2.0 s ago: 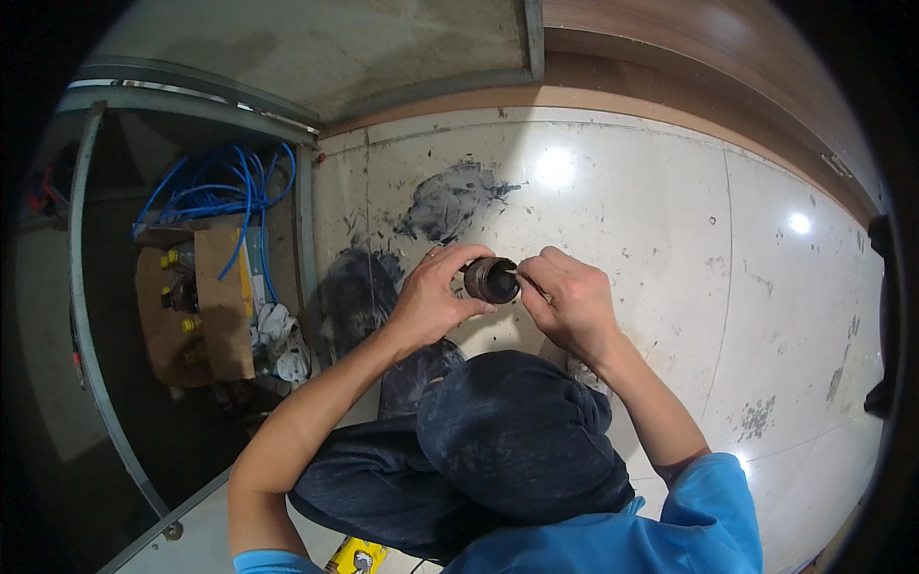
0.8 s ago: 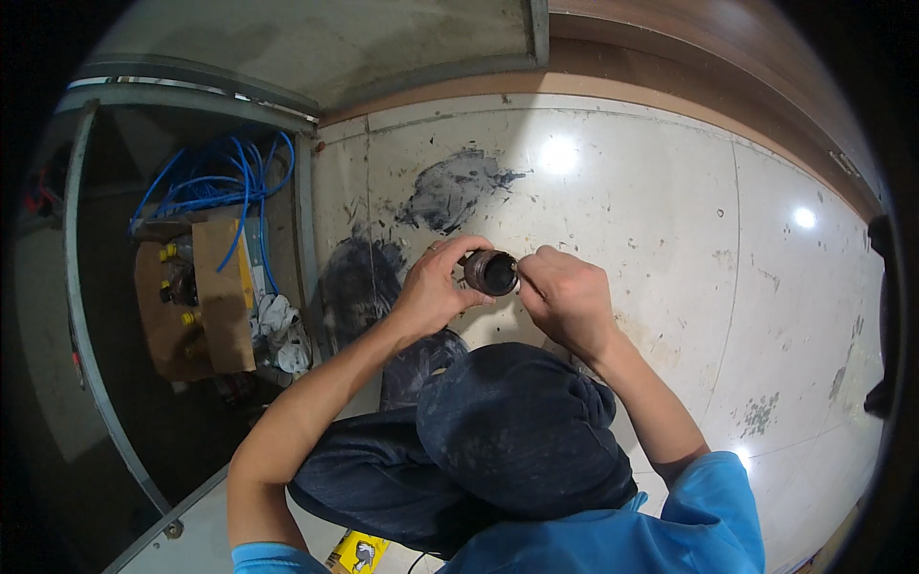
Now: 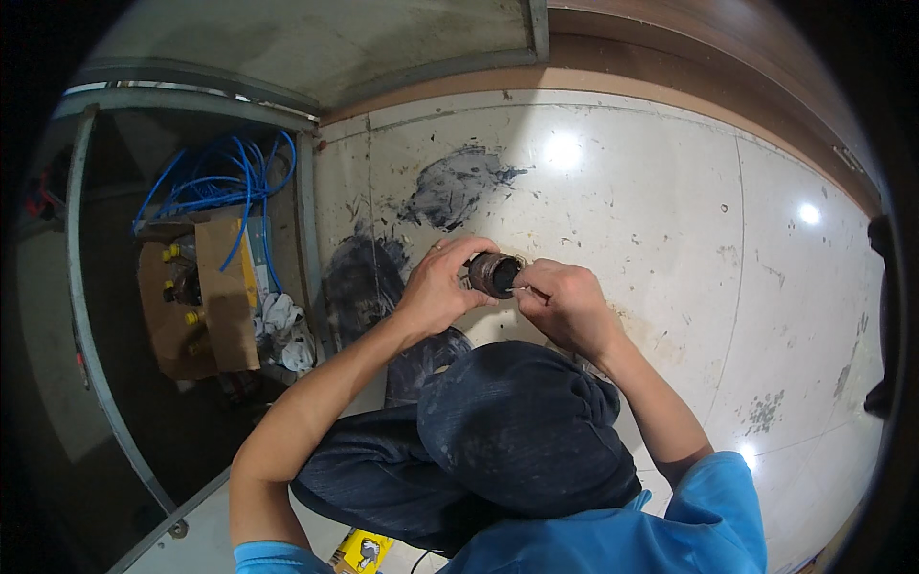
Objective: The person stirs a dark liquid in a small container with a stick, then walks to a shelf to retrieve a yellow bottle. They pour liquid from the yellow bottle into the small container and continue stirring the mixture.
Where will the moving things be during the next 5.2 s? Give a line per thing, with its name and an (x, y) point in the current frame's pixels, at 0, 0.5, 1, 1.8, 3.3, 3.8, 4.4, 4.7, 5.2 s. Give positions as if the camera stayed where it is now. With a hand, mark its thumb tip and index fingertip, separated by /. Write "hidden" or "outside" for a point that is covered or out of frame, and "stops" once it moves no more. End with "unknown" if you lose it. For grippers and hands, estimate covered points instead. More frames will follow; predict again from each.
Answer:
small jar of dark liquid: (494, 274) (495, 276) (495, 278) (509, 278) (624, 275) (619, 275) (609, 267) stops
thin stirring stick: (520, 288) (521, 290) (524, 290) (539, 275) (636, 289) (634, 289) (624, 283) (627, 278) (639, 280)
left hand: (493, 306)/(493, 250) (491, 307)/(493, 253) (493, 308)/(496, 253) (507, 309)/(508, 254) (628, 301)/(624, 249) (616, 304)/(623, 251) (606, 288)/(612, 240) (601, 284)/(609, 238) (595, 286)/(608, 245)
right hand: (526, 288)/(522, 284) (523, 289)/(530, 291) (525, 288)/(525, 283) (542, 285)/(542, 280) (637, 310)/(643, 296) (639, 305)/(644, 292) (629, 300)/(637, 294) (630, 297)/(637, 289) (636, 293)/(639, 286)

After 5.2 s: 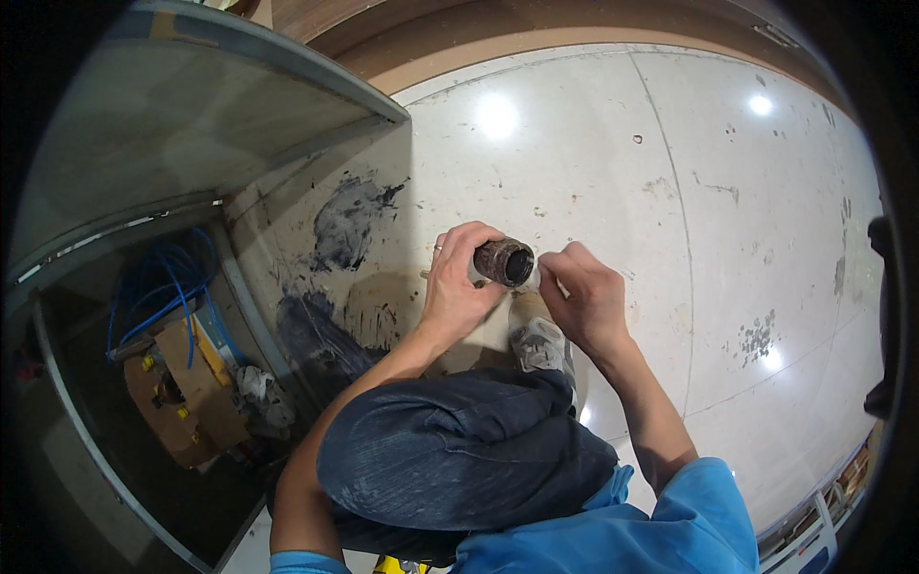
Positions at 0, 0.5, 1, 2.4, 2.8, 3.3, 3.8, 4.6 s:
small jar of dark liquid: (504, 261) (507, 265) (508, 261) (479, 253) (557, 396) hidden hidden outside
thin stirring stick: (538, 265) (536, 264) (544, 262) (511, 254) (616, 462) hidden hidden hidden
left hand: (500, 282)/(496, 238) (510, 289)/(500, 243) (513, 289)/(499, 238) (480, 290)/(478, 230) (548, 451)/(560, 348) unknown
right hand: (539, 280)/(540, 272) (540, 278)/(536, 272) (557, 268)/(554, 267) (519, 278)/(515, 266) (617, 495)/(633, 506) unknown

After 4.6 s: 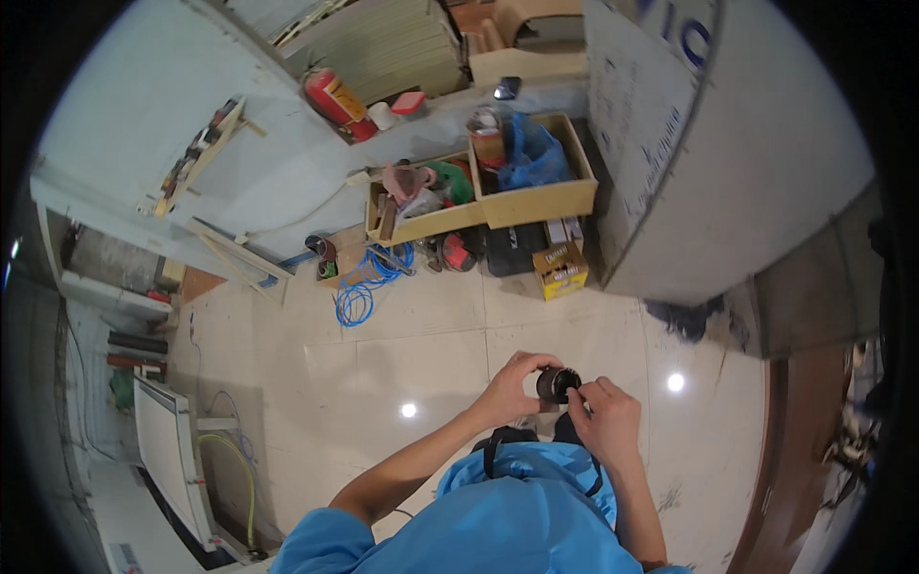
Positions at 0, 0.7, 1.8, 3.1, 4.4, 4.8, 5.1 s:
small jar of dark liquid: (557, 385) (277, 161) hidden hidden hidden hidden hidden
gray metal cabinet door with latch: (816, 294) (816, 294) (816, 294) (861, 190) (835, 135) (830, 126) (824, 116)
plain gray metal cabinet door: (768, 165) (768, 165) (768, 165) (795, 68) (793, 66) (778, 47) (751, 37)
left hand: (550, 409)/(557, 367) (290, 160)/(274, 161) (330, 154)/(327, 155) (795, 154)/(789, 133) (827, 139)/(835, 127) (823, 128)/(831, 124) (811, 113)/(818, 107)
right hand: (575, 391)/(582, 399) (573, 232)/(583, 240) (559, 345)/(559, 352) (878, 285)/(872, 286) (802, 173)/(799, 179) (791, 156)/(789, 163) (780, 147)/(778, 151)

